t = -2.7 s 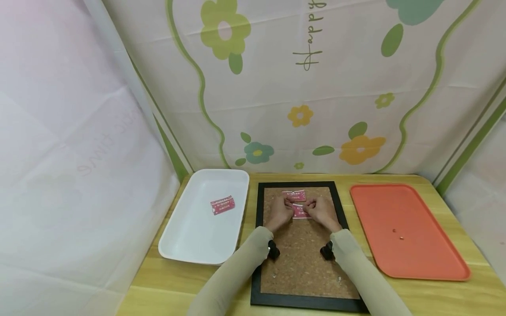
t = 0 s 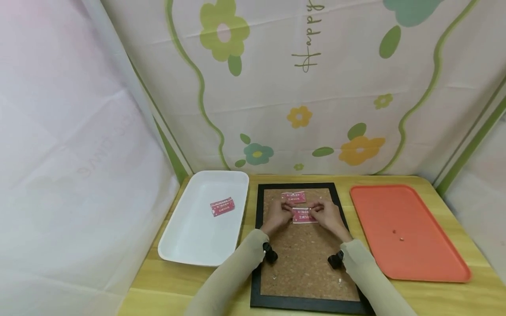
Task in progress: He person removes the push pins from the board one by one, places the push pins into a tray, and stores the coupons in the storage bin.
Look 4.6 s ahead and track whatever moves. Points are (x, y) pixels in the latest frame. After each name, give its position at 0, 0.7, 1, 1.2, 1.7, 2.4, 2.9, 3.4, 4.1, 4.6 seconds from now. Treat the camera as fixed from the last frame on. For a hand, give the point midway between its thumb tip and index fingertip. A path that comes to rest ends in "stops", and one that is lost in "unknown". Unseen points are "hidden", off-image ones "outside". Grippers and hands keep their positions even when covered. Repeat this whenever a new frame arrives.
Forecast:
pink coupon: (304, 215) (298, 208) (293, 203) (285, 198) (265, 193) (239, 194) (230, 200) (227, 209) (224, 209) (224, 211)
small metal push pin: (310, 209) (328, 206) (338, 208) (346, 212) (361, 217) (380, 223) (385, 226) stops
left hand: (294, 211) (288, 204) (282, 199) (275, 195) (254, 191) (228, 195) (219, 200) (217, 208) stops
right hand: (311, 210) (330, 208) (340, 210) (347, 214) (362, 219) (382, 224) (388, 229) stops

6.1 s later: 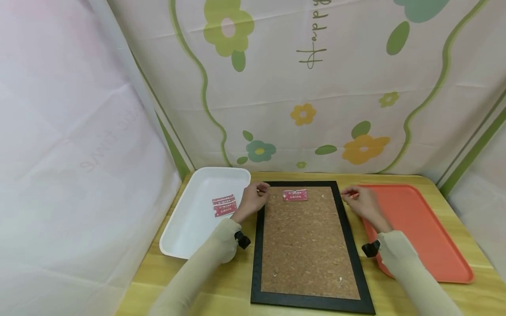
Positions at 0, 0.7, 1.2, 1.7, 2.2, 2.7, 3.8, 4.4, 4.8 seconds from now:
left hand: (270, 192) (282, 195) (285, 194) (286, 194) stops
right hand: (344, 196) (326, 193) (311, 192) (302, 192) (298, 194) stops

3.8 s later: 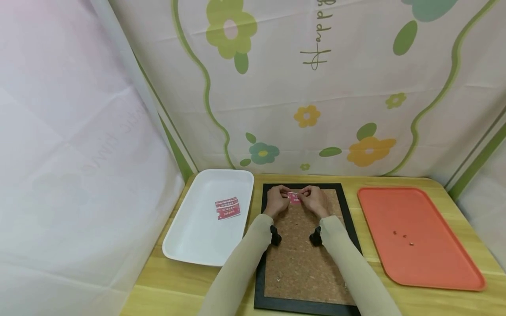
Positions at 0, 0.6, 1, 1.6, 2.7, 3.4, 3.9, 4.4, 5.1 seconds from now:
pink coupon: (294, 198) (293, 198) (296, 199) (299, 209) (289, 204) (255, 195) (238, 198) (231, 208) (230, 213)
small metal push pin: (299, 195) (298, 196) (301, 196) (305, 202) (328, 205) (354, 210) (375, 215) (390, 222) (398, 225)
left hand: (290, 197) (291, 198) (293, 198) (293, 208) (280, 200) (246, 192) (228, 197) (221, 206) (221, 214)
right hand: (300, 196) (301, 197) (301, 198) (306, 204) (330, 206) (355, 210) (375, 216) (389, 224) (398, 228)

